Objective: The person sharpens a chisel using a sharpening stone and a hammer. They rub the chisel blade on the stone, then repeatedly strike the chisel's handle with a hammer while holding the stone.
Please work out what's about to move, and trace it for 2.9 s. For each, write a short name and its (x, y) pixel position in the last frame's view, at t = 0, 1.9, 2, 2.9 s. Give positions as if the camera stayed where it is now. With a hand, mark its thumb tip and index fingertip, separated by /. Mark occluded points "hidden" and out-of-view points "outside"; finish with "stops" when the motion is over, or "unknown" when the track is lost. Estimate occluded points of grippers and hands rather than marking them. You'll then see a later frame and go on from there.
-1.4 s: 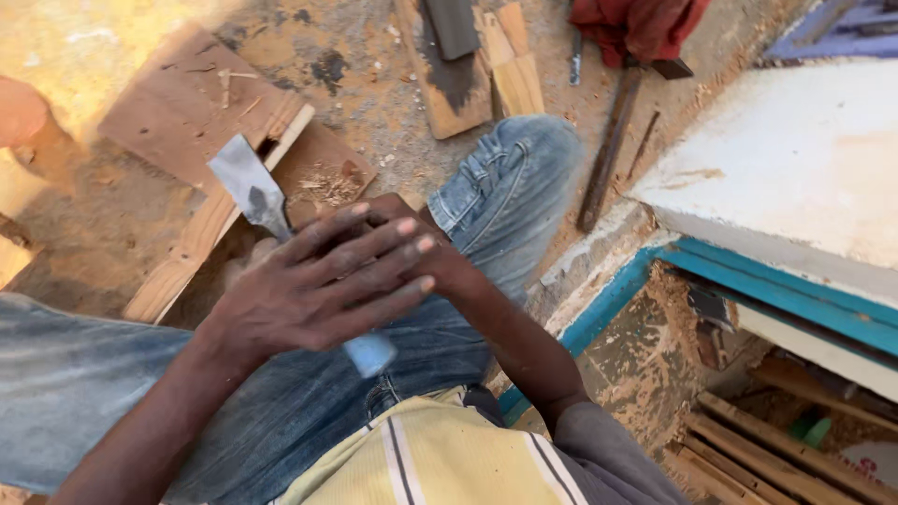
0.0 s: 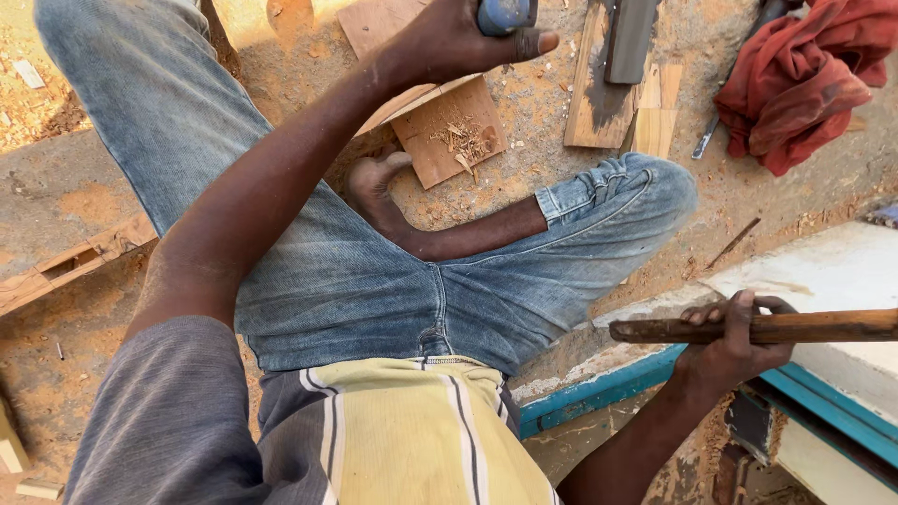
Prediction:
wide chisel with blue handle: (505, 14) hidden hidden (491, 52)
adze-style hammer with wooden handle: (800, 327) (616, 153) (640, 171) (686, 88)
left hand: (543, 51)/(516, 30) (569, 24)/outside unknown
right hand: (745, 300)/(748, 310) (580, 182)/(602, 185) (587, 199)/(604, 211) (601, 106)/(623, 109)

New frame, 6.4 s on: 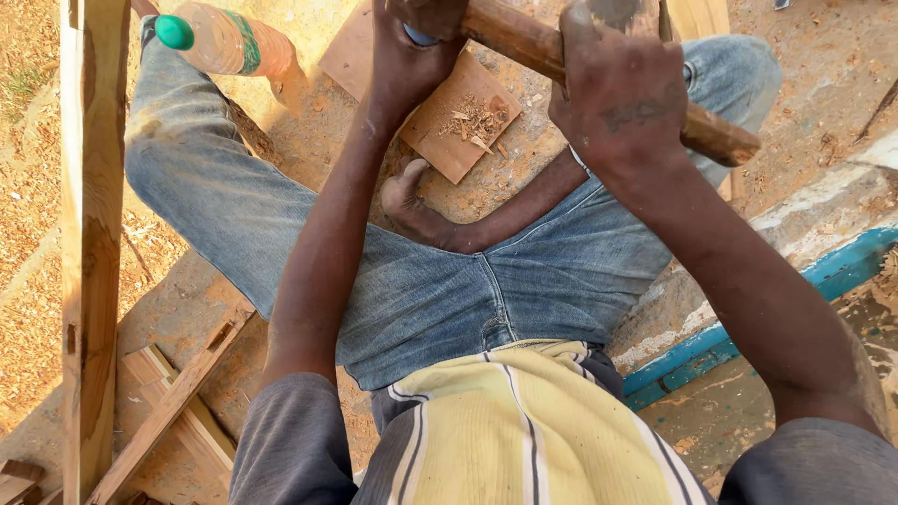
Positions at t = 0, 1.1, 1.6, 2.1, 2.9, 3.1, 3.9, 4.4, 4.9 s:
wide chisel with blue handle: hidden hidden hidden hidden (367, 28) (357, 13) outside outside outside
adze-style hammer with wooden handle: (547, 50) (695, 134) (679, 9) (598, 11) (703, 129) (702, 129) (563, 50) (710, 140) (715, 130)
right hand: (558, 66)/(580, 42) (656, 135)/(669, 157) (595, 45)/(621, 38) (574, 37)/(596, 5) (654, 140)/(673, 164) (656, 133)/(677, 158) (571, 51)/(596, 37) (662, 143)/(674, 167) (677, 124)/(677, 153)

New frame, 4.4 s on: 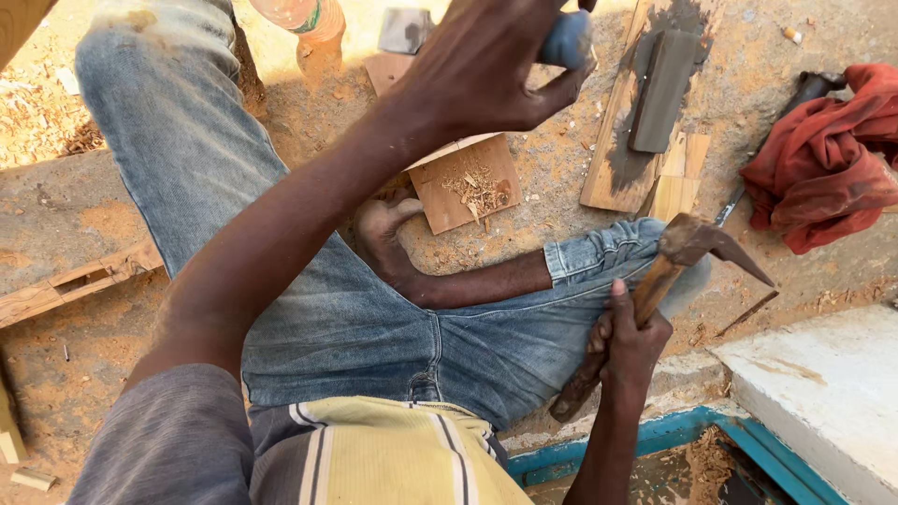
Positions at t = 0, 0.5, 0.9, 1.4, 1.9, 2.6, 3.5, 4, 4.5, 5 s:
wide chisel with blue handle: (540, 38) (514, 25) (525, 28) stops
adze-style hammer with wooden handle: (643, 302) (648, 296) (655, 332) (646, 332) (646, 332) (646, 332) (646, 345) (817, 374) (654, 197) (636, 197)
narrow chisel with black handle and mushroomed end: (769, 140) (769, 140) (769, 140) (769, 140) (769, 140) (770, 89) (575, 75) (587, 94) (567, 108) (563, 109)
crumpled red cloth: (825, 157) (825, 157) (825, 157) (825, 157) outside (865, 207) stops
left hand: (571, 67)/(567, 5) (568, 65)/(595, 38) (614, 169)/(637, 139) (574, 232)/(590, 202) (480, 209)/(494, 183) (653, 114)/outside (592, 113)/(593, 37) (599, 134)/(597, 88) (589, 145)/(586, 109) (587, 142)/(582, 105)
right hand: (610, 287)/(609, 308) (626, 278)/(615, 298) (658, 315)/(630, 326) (739, 234)/(808, 239) (882, 166)/outside (728, 123)/(791, 93) (666, 310)/(664, 320) (770, 347)/(777, 353) (657, 217)/(689, 214) (638, 219)/(666, 208)

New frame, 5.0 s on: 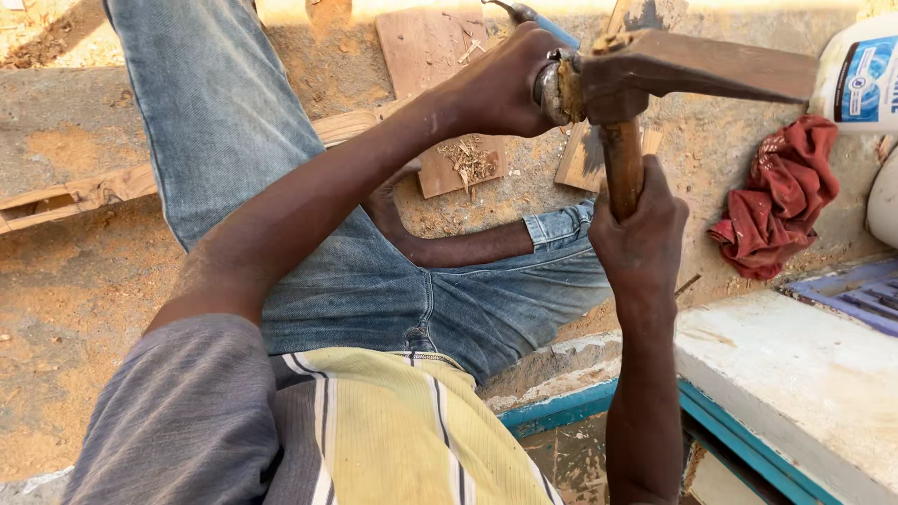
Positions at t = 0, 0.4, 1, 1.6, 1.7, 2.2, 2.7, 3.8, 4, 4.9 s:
adze-style hammer with wooden handle: (622, 161) (614, 275) (620, 279) (619, 290) (622, 291) (622, 283) (661, 139) (595, 285) stops
narrow chisel with black handle and mushroomed end: (557, 87) (629, 69) (510, 79) (419, 68) (429, 81) (544, 74) (541, 71) (504, 34) (513, 63) (498, 33)
left hand: (573, 120)/(570, 88) (614, 110)/(607, 93) (554, 74)/(531, 85) (526, 50)/(476, 57) (526, 60)/(479, 60) (544, 127)/(562, 27) (549, 106)/(559, 55) (611, 61)/(594, 54) (580, 52)/(537, 69) (556, 96)/(520, 17)
right hand: (613, 189)/(638, 180) (581, 268)/(588, 287) (591, 271)/(592, 293) (596, 289)/(597, 315) (597, 292)/(597, 316) (600, 279)/(600, 300) (636, 159)/(660, 165) (572, 267)/(572, 296) stops

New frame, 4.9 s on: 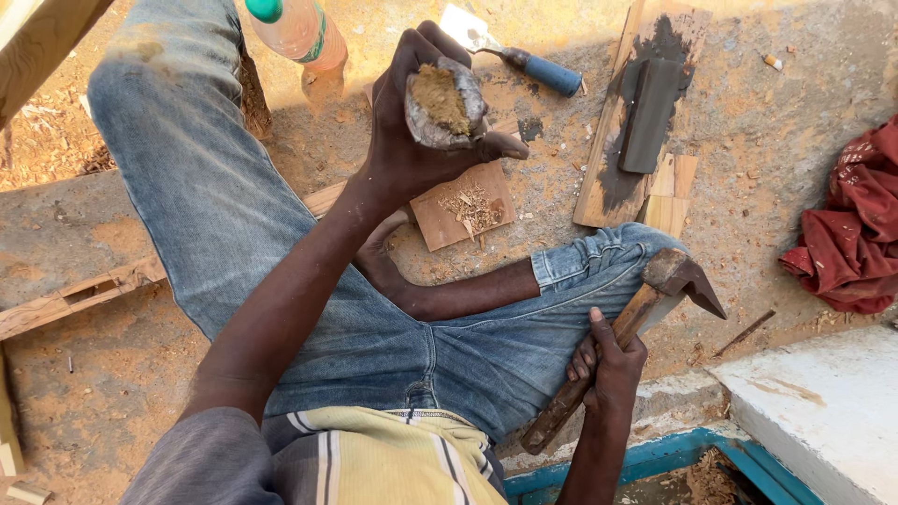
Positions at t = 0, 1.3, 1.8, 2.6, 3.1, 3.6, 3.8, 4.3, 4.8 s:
adze-style hammer with wooden handle: (620, 331) (617, 332) (667, 196) (631, 218) (611, 329) (625, 323) (624, 323) (617, 329) (618, 330)
narrow chisel with black handle and mushroomed end: (445, 104) (447, 142) (472, 95) (469, 109) (484, 130) (468, 94) (413, 74) (426, 90) (408, 98)
left hand: (520, 154)/(466, 84) (512, 135)/(493, 138) (513, 114)/(492, 100) (509, 123)/(483, 100) (540, 135)/(517, 115) (531, 111)/(497, 89) (494, 81)/(474, 74) (499, 101)/(471, 94) (471, 109)/(465, 113)
right hand: (596, 312)/(598, 340) (593, 309)/(594, 336) (644, 216)/(682, 212) (599, 240)/(624, 242) (587, 311)/(587, 332) (600, 302)/(604, 332) (603, 303)/(604, 332) (599, 304)/(600, 330) (597, 307)/(599, 334)

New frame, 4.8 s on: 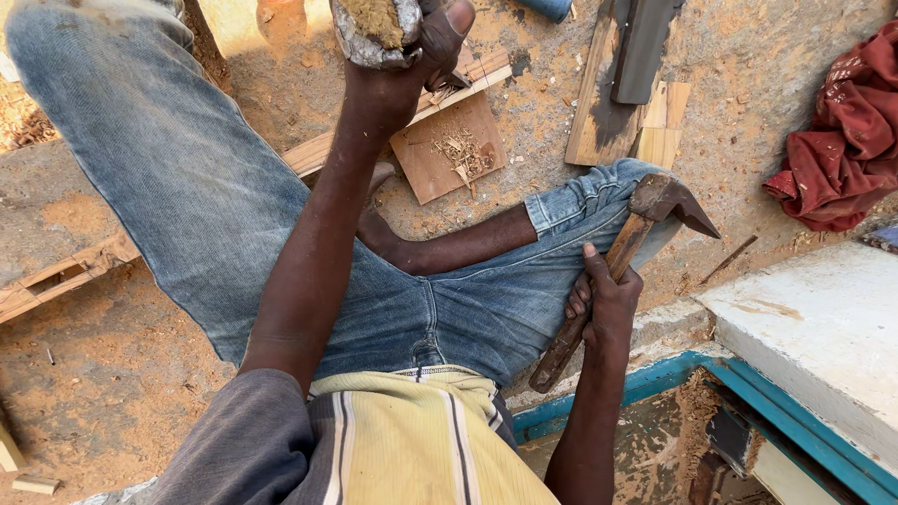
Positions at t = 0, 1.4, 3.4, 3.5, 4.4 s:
adze-style hammer with wooden handle: (612, 267) (645, 118) (657, 107) (739, 121) (762, 112)
narrow chisel with black handle and mushroomed end: (382, 31) (485, 56) hidden (529, 25) (531, 30)
left hand: (454, 40)/(447, 45) (535, 73)/(482, 16) unknown
right hand: (590, 246)/(593, 272) (655, 142)/(692, 131) (681, 148)/(714, 126) (721, 140)/(755, 137) (688, 119)/(734, 110)

